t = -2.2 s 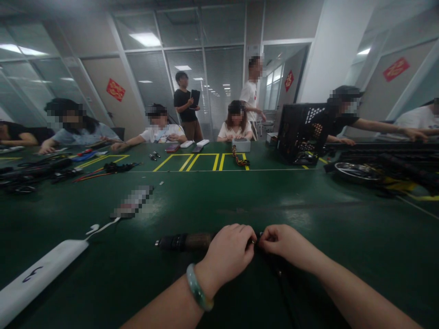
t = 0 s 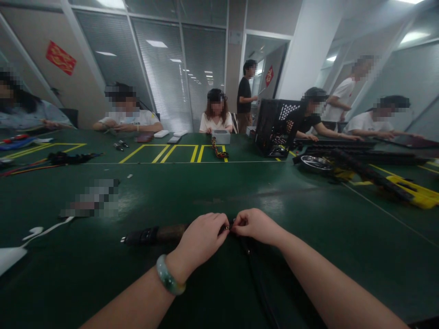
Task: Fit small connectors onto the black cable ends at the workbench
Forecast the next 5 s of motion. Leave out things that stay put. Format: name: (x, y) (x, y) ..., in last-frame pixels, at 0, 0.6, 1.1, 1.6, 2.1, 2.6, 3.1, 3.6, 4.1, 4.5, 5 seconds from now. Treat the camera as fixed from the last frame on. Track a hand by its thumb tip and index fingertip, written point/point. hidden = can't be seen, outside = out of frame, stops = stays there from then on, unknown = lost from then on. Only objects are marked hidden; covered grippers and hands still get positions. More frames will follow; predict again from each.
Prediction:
left hand: (227, 231)/(227, 230) (226, 231)/(227, 230) (225, 230)/(227, 229) (224, 231)/(227, 228) (223, 231)/(227, 224) (224, 230)/(227, 228) stops

